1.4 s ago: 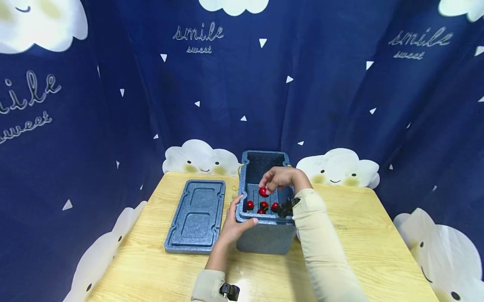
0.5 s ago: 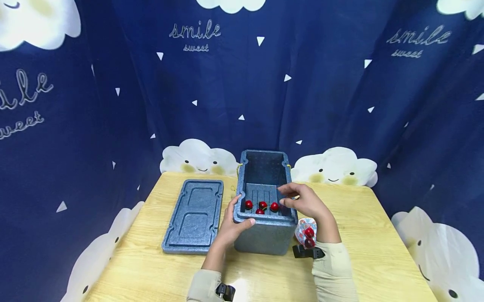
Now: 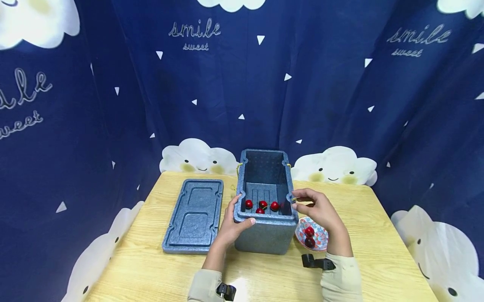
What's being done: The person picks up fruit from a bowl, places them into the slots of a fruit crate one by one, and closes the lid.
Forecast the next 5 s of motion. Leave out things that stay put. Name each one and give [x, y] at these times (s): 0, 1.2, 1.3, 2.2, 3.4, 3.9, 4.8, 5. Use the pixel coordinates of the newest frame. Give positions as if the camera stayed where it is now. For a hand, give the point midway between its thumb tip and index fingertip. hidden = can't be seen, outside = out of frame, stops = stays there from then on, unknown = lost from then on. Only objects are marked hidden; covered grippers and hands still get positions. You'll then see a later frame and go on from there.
red cherry: [309, 232] [309, 232] [309, 232] [310, 232] [303, 228] [305, 226] [317, 212] [313, 209]
right hand: [294, 200] [319, 226] [319, 227] [314, 227] [305, 229] [307, 227] [318, 211] [314, 208]

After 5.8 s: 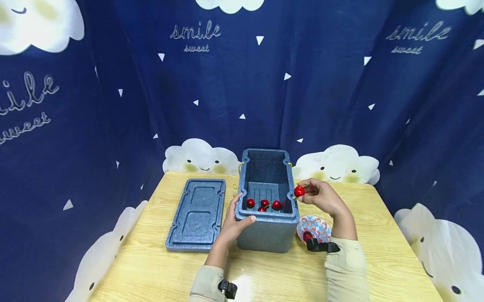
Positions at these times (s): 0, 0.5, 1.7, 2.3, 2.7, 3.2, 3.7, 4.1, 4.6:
red cherry: [299, 191] [291, 187] [267, 189] [262, 204] hidden hidden hidden hidden hidden
right hand: [301, 192] [293, 189] [270, 190] [270, 191] [276, 197] [288, 199] [303, 207] [310, 216] [313, 225]

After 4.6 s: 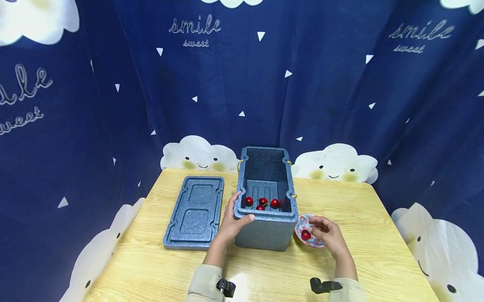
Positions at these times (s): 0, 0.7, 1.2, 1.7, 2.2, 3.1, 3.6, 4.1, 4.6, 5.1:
red cherry: [306, 235] [306, 235] [305, 231] [302, 226] [305, 223] [315, 196] [305, 189] [295, 180] [282, 182] [272, 186]
right hand: [311, 224] [308, 224] [303, 226] [302, 228] [306, 223] [316, 198] [306, 190] [296, 182] [284, 183] [275, 186]

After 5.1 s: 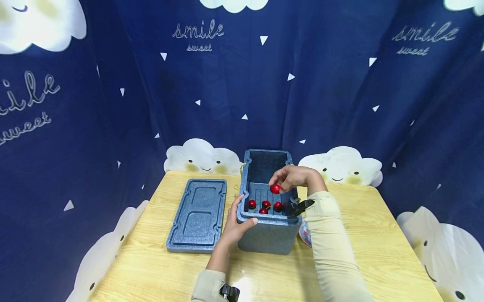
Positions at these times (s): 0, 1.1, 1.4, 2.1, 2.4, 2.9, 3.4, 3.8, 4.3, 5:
red cherry: [275, 189] [274, 210] stops
left hand: [251, 207] [250, 206] [247, 208] [219, 207] [206, 211] [190, 218] [178, 222] [175, 223] stops
right hand: [278, 189] [278, 190] [281, 194] [264, 194] [252, 197] [230, 208] [217, 216] [215, 224] [220, 233] [218, 235]

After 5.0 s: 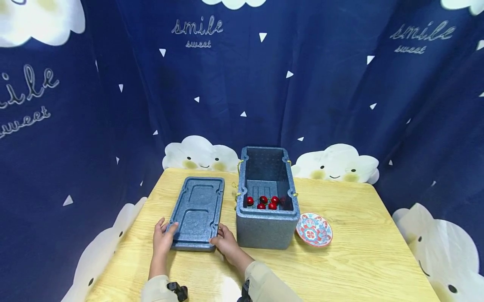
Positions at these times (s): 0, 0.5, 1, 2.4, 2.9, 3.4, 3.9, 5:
blue-gray foam crate lid: [197, 212] [192, 204] [187, 198] [217, 177] [242, 175] [257, 170] [262, 165] [266, 158]
left hand: [171, 220] [167, 221] [158, 218] [191, 200] [218, 197] [229, 190] [237, 185] [241, 178]
right hand: [217, 232] [219, 226] [214, 223] [244, 199] [268, 188] [287, 185] [292, 182] [299, 177]

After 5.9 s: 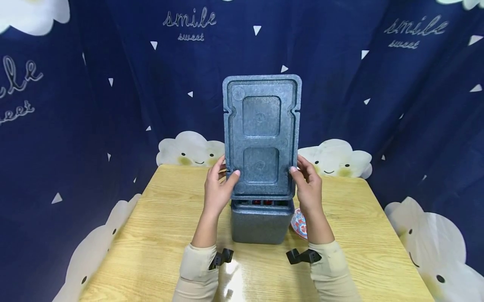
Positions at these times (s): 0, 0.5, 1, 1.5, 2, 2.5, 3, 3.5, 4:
blue-gray foam crate lid: [262, 140] [265, 138] [266, 137] [269, 139] [274, 151] [276, 171] [267, 170] [266, 171] [264, 167]
left hand: [234, 163] [234, 160] [233, 158] [226, 159] [225, 158] [230, 160] [235, 160] [241, 165] [245, 164]
right hand: [297, 162] [299, 159] [305, 153] [304, 156] [308, 159] [313, 159] [303, 162] [297, 166] [289, 168]

